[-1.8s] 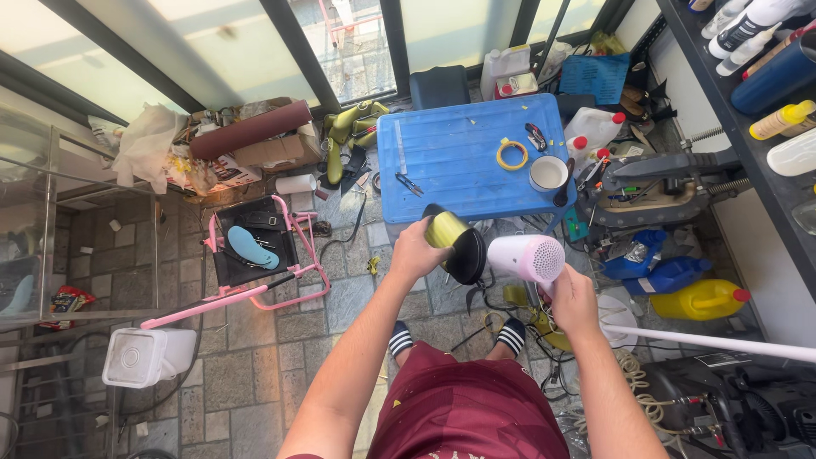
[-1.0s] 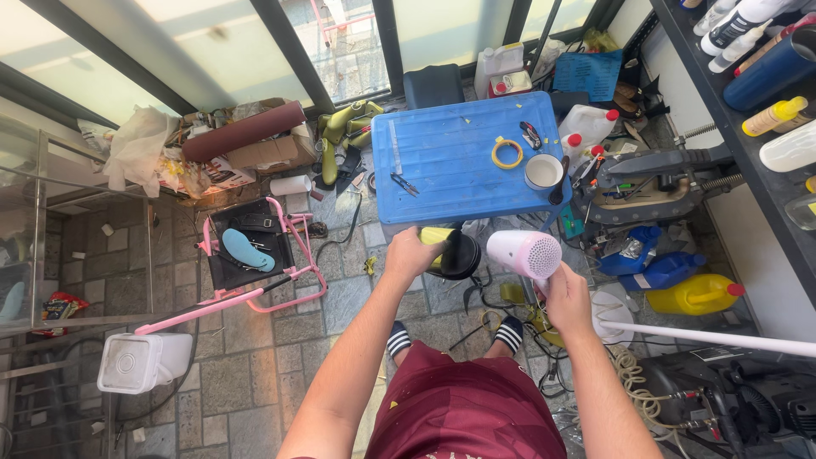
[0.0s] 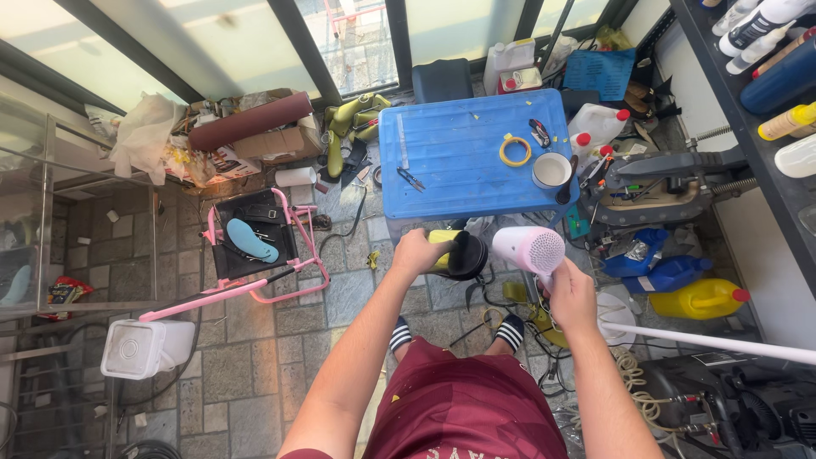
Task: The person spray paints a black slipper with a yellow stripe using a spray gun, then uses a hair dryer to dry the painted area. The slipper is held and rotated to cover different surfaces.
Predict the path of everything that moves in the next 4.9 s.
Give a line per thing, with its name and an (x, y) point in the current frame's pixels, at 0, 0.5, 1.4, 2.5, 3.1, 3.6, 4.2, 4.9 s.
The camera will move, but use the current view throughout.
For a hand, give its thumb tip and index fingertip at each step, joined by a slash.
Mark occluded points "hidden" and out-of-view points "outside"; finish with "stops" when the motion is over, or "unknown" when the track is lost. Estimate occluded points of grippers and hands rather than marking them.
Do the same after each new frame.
black slipper with yellow strap: (458, 252) (459, 247) (442, 273) (442, 270) (443, 267) (443, 269) (445, 266) (428, 251)
pink and white hair dryer: (529, 251) (532, 251) (514, 261) (509, 268) (516, 255) (520, 252) (530, 243) (535, 248)
left hand: (453, 243)/(428, 241) (452, 242)/(432, 237) (447, 240)/(426, 259) (447, 238)/(422, 257) (447, 237)/(421, 254) (450, 237)/(421, 254) (452, 240)/(421, 254) (434, 255)/(423, 227)
right hand: (561, 259)/(542, 270) (562, 262)/(543, 269) (544, 265)/(530, 275) (539, 269)/(526, 278) (546, 263)/(532, 273) (549, 262)/(531, 277) (557, 257)/(538, 270) (561, 260)/(540, 272)

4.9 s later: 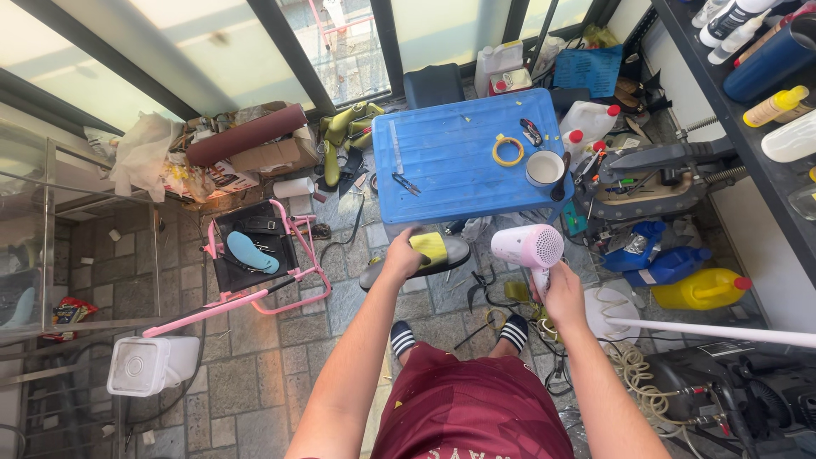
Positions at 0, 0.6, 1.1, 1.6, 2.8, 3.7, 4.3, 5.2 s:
black slipper with yellow strap: (423, 256) (438, 252) (440, 260) (437, 261) (436, 260) (438, 259) (437, 259) (441, 249)
pink and white hair dryer: (528, 247) (523, 251) (494, 261) (478, 274) (498, 259) (516, 247) (504, 250) (484, 264)
left hand: (429, 259)/(417, 233) (432, 243)/(430, 232) (428, 241)/(429, 235) (429, 240)/(430, 235) (428, 242)/(432, 235) (429, 240)/(431, 235) (428, 242)/(429, 235) (426, 232)/(426, 227)
right hand: (554, 258)/(534, 271) (520, 281)/(524, 260) (497, 290)/(499, 265) (488, 298)/(487, 275) (499, 288)/(500, 266) (512, 277)/(515, 257) (508, 281)/(508, 258) (491, 292)/(491, 266)

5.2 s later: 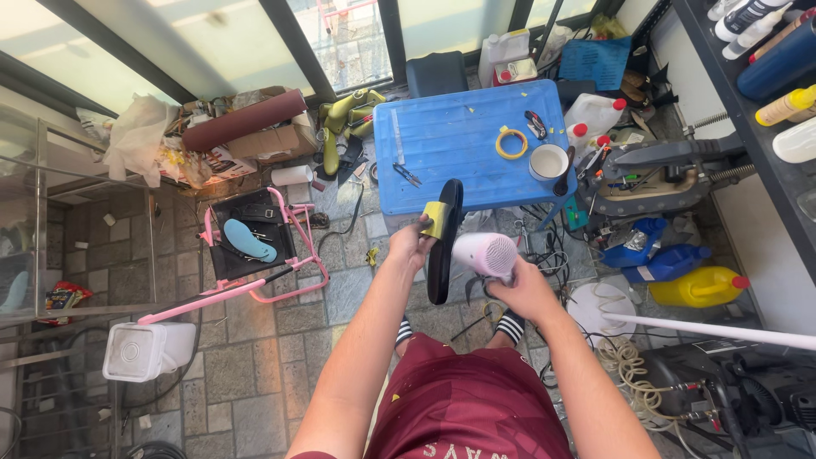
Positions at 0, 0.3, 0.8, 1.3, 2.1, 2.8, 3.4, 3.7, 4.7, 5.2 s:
black slipper with yellow strap: (442, 238) (444, 239) (445, 244) (447, 247) (445, 248) (443, 234) (441, 228) (441, 239) (441, 252) (438, 256)
pink and white hair dryer: (486, 255) (489, 255) (500, 244) (509, 241) (505, 248) (489, 263) (485, 261) (491, 244) (509, 245) (522, 234)
left hand: (427, 220)/(427, 215) (429, 219)/(429, 216) (436, 224)/(435, 220) (439, 229)/(438, 223) (437, 226)/(438, 225) (428, 217)/(429, 212) (425, 215)/(424, 209) (428, 219)/(430, 212) (429, 230)/(434, 227) (428, 234)/(431, 234)
right hand: (492, 283)/(493, 256) (488, 284)/(492, 253) (496, 272)/(503, 247) (501, 270)/(510, 247) (499, 277)/(510, 250) (489, 290)/(493, 259) (487, 289)/(488, 261) (493, 274)/(497, 248) (512, 266)/(515, 245) (524, 257)/(528, 239)

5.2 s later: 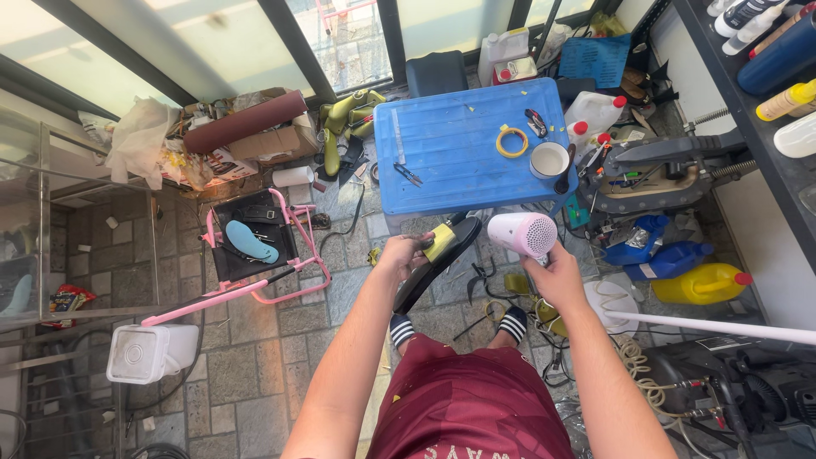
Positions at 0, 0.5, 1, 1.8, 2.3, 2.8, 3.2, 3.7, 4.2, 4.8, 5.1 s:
black slipper with yellow strap: (439, 259) (442, 251) (439, 228) (416, 225) (414, 221) (413, 222) (413, 223) (416, 220) (432, 230) (437, 241) (436, 243)
pink and white hair dryer: (523, 236) (516, 239) (479, 270) (519, 257) (542, 232) (501, 237) (530, 228) (501, 249) (478, 282) (481, 267) (490, 256)
left hand: (429, 237)/(431, 236) (424, 236)/(428, 229) (420, 220)/(420, 213) (379, 231)/(398, 226) (377, 230)/(404, 228) (377, 233)/(399, 227) (378, 235)/(397, 227) (380, 212)/(401, 211) (408, 210)/(415, 210) (422, 221)/(426, 221) (427, 222)/(423, 226)
right hand: (524, 259)/(529, 241) (514, 261)/(523, 239) (489, 290)/(488, 267) (514, 279)/(516, 261) (530, 256)/(537, 239) (496, 261)/(501, 245) (517, 251)/(530, 234) (501, 273)/(504, 250) (489, 299)/(482, 274) (489, 286)/(488, 261) (499, 275)/(498, 249)

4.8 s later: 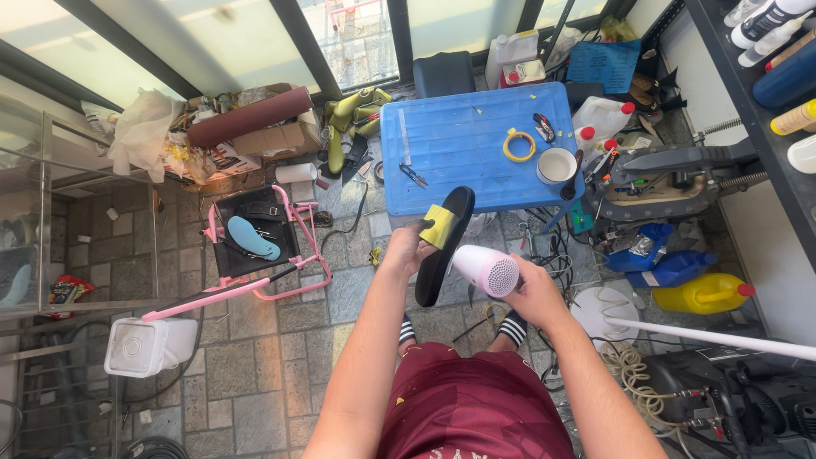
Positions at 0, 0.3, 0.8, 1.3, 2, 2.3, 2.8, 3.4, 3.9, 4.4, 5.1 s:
black slipper with yellow strap: (442, 242) (441, 244) (418, 234) (424, 225) (440, 226) (443, 228) (449, 233) (452, 241) (454, 252) (453, 259) (449, 265)
pink and white hair dryer: (487, 270) (497, 260) (498, 271) (500, 276) (498, 257) (482, 279) (499, 246) (501, 248) (544, 229) (544, 228) (537, 237)
left hand: (428, 221)/(431, 222) (434, 223)/(429, 227) (440, 223)/(403, 217) (435, 231)/(401, 210) (428, 255)/(419, 214) (427, 259)/(425, 216) (428, 263)/(429, 221) (423, 265)/(430, 225) (422, 274)/(433, 234) (412, 275)/(430, 242) (405, 278)/(422, 257)
right hand: (495, 290)/(495, 265) (505, 279)/(505, 253) (506, 292)/(505, 265) (507, 296)/(505, 271) (505, 280)/(505, 250) (498, 299)/(490, 274) (503, 275)/(505, 251) (508, 274)/(507, 254) (540, 251)/(544, 237) (545, 253)/(548, 238) (543, 264)/(546, 247)

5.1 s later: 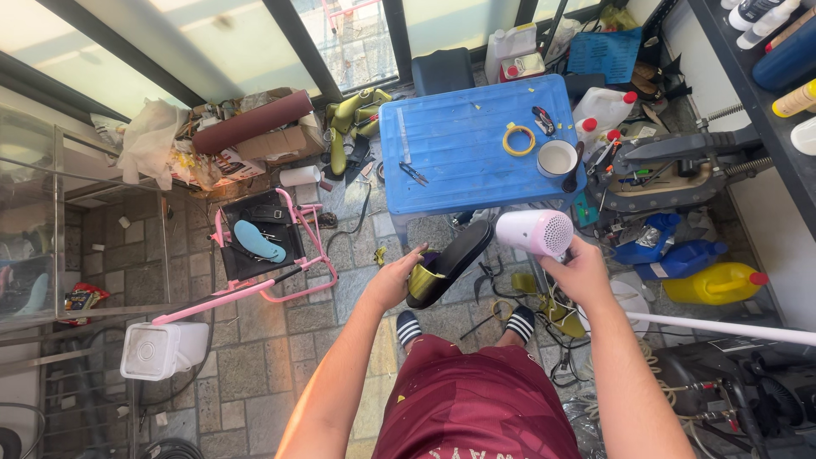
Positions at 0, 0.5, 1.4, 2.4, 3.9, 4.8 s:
black slipper with yellow strap: (449, 264) (449, 263) (450, 262) (438, 254) (446, 246) (460, 253)
pink and white hair dryer: (535, 233) (531, 236) (530, 236) (558, 213) (525, 232) (613, 214)
left hand: (405, 278)/(422, 258) (406, 279)/(422, 257) (415, 282)/(429, 244) (422, 285)/(421, 244) (438, 226)/(432, 258) (460, 243)/(424, 248)
right hand: (543, 260)/(544, 243) (535, 261)/(539, 246) (534, 265)/(537, 247) (558, 240)/(555, 233) (526, 264)/(529, 239) (600, 248)/(627, 237)

